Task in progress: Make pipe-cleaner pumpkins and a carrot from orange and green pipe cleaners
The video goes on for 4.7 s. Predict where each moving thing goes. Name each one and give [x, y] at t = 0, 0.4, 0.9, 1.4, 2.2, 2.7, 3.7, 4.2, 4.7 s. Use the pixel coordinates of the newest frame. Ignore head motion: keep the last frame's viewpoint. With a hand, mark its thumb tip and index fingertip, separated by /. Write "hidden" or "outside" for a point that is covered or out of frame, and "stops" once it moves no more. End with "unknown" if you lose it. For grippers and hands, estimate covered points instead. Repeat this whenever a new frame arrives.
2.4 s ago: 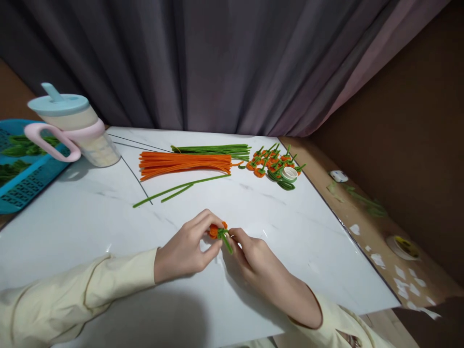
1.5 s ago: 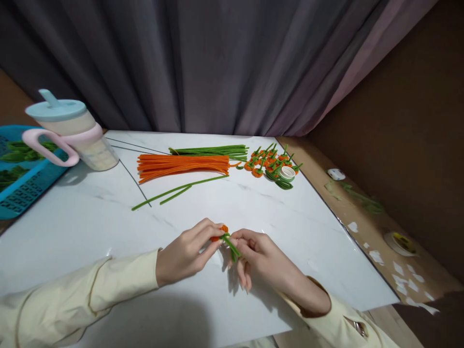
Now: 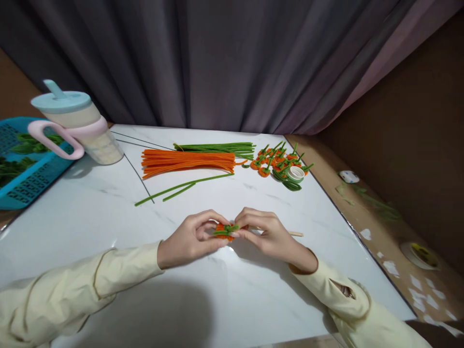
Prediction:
orange pipe-cleaner pumpkin with green stem: [226, 231] [225, 232] [229, 234] [227, 236] [226, 224] [229, 228] [228, 224] [229, 225] [232, 220]
left hand: [227, 242]/[230, 228] [224, 227]/[228, 226] [217, 239]/[233, 236] [222, 232]/[232, 232] [221, 220]/[228, 221] [221, 230]/[230, 225] [227, 212]/[225, 222] [227, 214]/[222, 228] [225, 222]/[225, 226]
right hand: [234, 232]/[234, 237] [235, 231]/[234, 231] [230, 236]/[233, 246] [240, 234]/[233, 241] [252, 217]/[245, 226] [238, 222]/[236, 232] [235, 214]/[234, 220] [242, 218]/[238, 225] [243, 216]/[237, 222]

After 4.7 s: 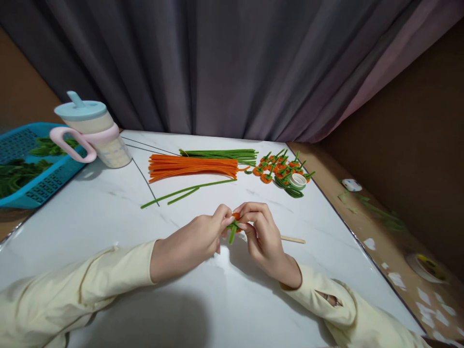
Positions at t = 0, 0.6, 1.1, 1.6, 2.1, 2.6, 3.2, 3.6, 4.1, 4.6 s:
orange pipe-cleaner pumpkin with green stem: [234, 224] [235, 224] [233, 223] [233, 222] [236, 220] [232, 210] [235, 214] [232, 224] [232, 231] [230, 223]
left hand: [228, 226]/[228, 230] [233, 220]/[232, 227] [225, 229]/[227, 230] [223, 228]/[228, 228] [236, 217]/[230, 221] [229, 211]/[227, 213] [235, 217]/[231, 221] [233, 221]/[229, 231] [233, 223]/[226, 235] [230, 215]/[224, 226]
right hand: [245, 221]/[240, 226] [245, 221]/[239, 226] [242, 219]/[239, 226] [245, 221]/[240, 227] [245, 213]/[237, 218] [241, 215]/[237, 222] [238, 219]/[236, 223] [238, 225]/[238, 231] [240, 227]/[237, 233] [243, 214]/[239, 216]

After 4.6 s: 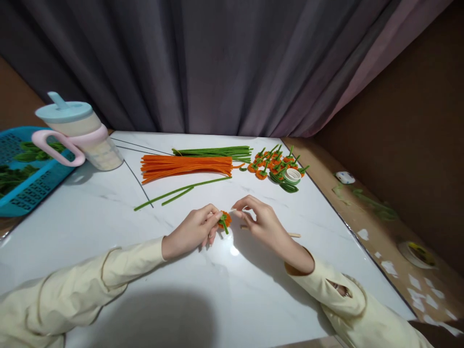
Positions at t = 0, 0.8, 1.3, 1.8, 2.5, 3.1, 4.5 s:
orange pipe-cleaner pumpkin with green stem: [225, 220] [211, 192] [208, 186] [208, 190] [207, 187] [209, 189] [218, 222]
thin wooden stick: [292, 235] [236, 217] [226, 232] [232, 235] [233, 232] [245, 238] [227, 228]
left hand: [224, 213]/[219, 224] [208, 190]/[211, 197] [204, 195]/[208, 194] [205, 200]/[211, 200] [206, 195]/[212, 200] [209, 196]/[213, 201] [219, 218]/[219, 226]
right hand: [237, 211]/[233, 214] [239, 220]/[231, 214] [211, 197]/[209, 199] [212, 199]/[209, 203] [214, 198]/[205, 196] [219, 204]/[210, 185] [232, 235]/[219, 236]

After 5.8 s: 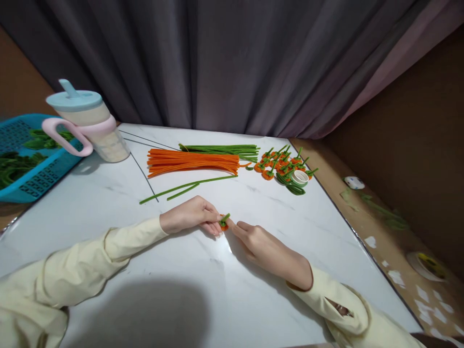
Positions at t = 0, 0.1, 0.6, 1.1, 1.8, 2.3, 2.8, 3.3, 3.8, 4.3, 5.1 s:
orange pipe-cleaner pumpkin with green stem: [224, 223] [225, 223] [226, 218] [227, 225] [232, 230] [235, 235] [235, 234] [234, 235] [234, 235] [234, 234] [237, 238]
thin wooden stick: [232, 230] [234, 231] [247, 224] [243, 208] [268, 218] stops
left hand: [231, 217]/[224, 227] [230, 218]/[224, 227] [229, 221]/[225, 229] [228, 220]/[222, 227] [235, 230]/[230, 237] [234, 234]/[232, 239] [235, 223]/[242, 225] [236, 236]/[240, 228] [239, 237]/[234, 231] stops
right hand: [246, 242]/[221, 222] [246, 239]/[222, 218] [249, 226]/[243, 212] [247, 216]/[239, 211] [245, 230]/[228, 228] [250, 233]/[236, 236] [254, 240]/[238, 234] [250, 234]/[238, 233] [251, 235]/[238, 236] [253, 239]/[239, 237] [258, 239]/[241, 236]

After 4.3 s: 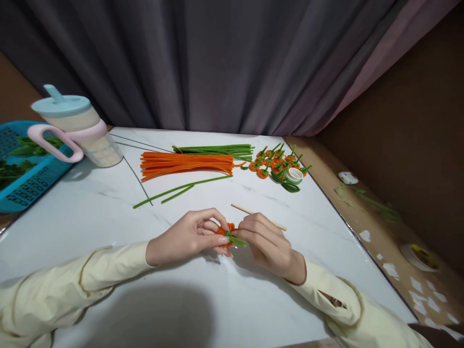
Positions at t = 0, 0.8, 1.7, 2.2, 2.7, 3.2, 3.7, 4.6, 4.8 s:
orange pipe-cleaner pumpkin with green stem: [228, 235] [230, 239] [227, 238] [229, 232] [227, 214] [227, 211] [227, 217] [227, 220] [227, 223]
left hand: [233, 239]/[227, 234] [232, 240]/[227, 234] [225, 246]/[232, 246] [227, 242]/[235, 229] [216, 214]/[215, 226] [209, 220]/[220, 225] [212, 224]/[226, 227] [232, 227]/[224, 235] [229, 232]/[223, 242]
right hand: [247, 239]/[232, 237] [251, 238]/[234, 237] [253, 235]/[235, 249] [252, 228]/[240, 237] [244, 224]/[228, 221] [248, 212]/[231, 219] [249, 219]/[236, 224] [243, 219]/[235, 229] [241, 222]/[236, 234]

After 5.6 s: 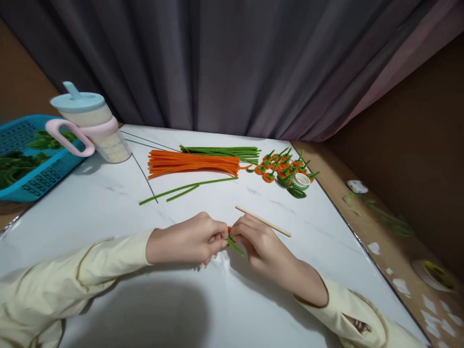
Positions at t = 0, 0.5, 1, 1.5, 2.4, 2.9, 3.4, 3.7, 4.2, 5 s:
orange pipe-cleaner pumpkin with green stem: [230, 237] [229, 232] [229, 225] [228, 226] [229, 230] stops
left hand: [225, 244]/[219, 254] [226, 239]/[220, 248] [230, 221]/[222, 234] [222, 224]/[229, 220] [221, 231]/[226, 228] [227, 237]/[224, 230] [228, 238]/[223, 232] [228, 237]/[226, 230] [225, 231]/[225, 229] [222, 237]/[226, 231]
right hand: [241, 237]/[232, 246] [241, 231]/[234, 239] [236, 224]/[233, 231] [243, 225]/[236, 229] [237, 235]/[234, 233] [236, 240]/[236, 240] [237, 235]/[235, 239] [241, 236]/[233, 235] stops

